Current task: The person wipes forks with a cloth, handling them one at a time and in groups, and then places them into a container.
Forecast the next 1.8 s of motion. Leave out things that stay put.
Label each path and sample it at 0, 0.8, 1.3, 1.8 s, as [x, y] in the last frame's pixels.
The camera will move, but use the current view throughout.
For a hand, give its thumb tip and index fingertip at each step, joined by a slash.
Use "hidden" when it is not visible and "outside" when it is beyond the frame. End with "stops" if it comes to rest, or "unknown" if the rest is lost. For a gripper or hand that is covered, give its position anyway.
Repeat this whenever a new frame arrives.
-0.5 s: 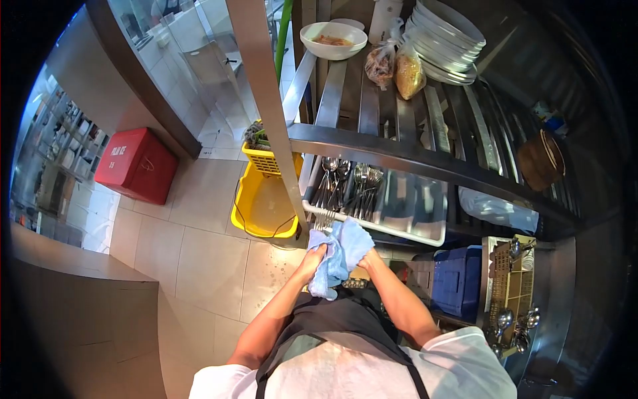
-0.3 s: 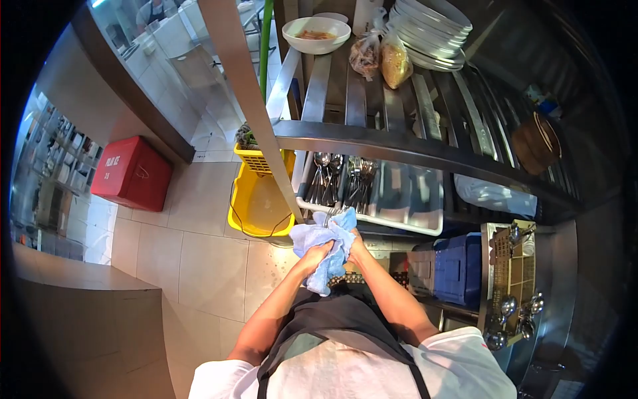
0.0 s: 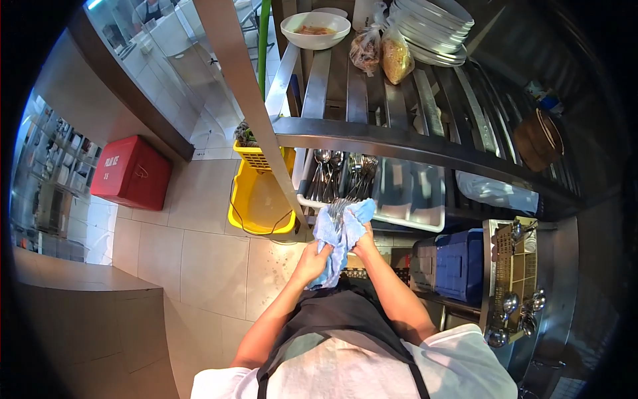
light blue cloth: [339, 239] [330, 220] [344, 217] [346, 213]
bunch of metal forks: [337, 214] [335, 199] [333, 204] [316, 209]
left hand: [331, 243]/[332, 242] [335, 237]/[328, 239] [333, 238]/[327, 238] [316, 237]/[316, 238]
right hand: [350, 212]/[350, 206] [342, 189]/[340, 185] [372, 168]/[372, 168] [404, 182]/[386, 174]

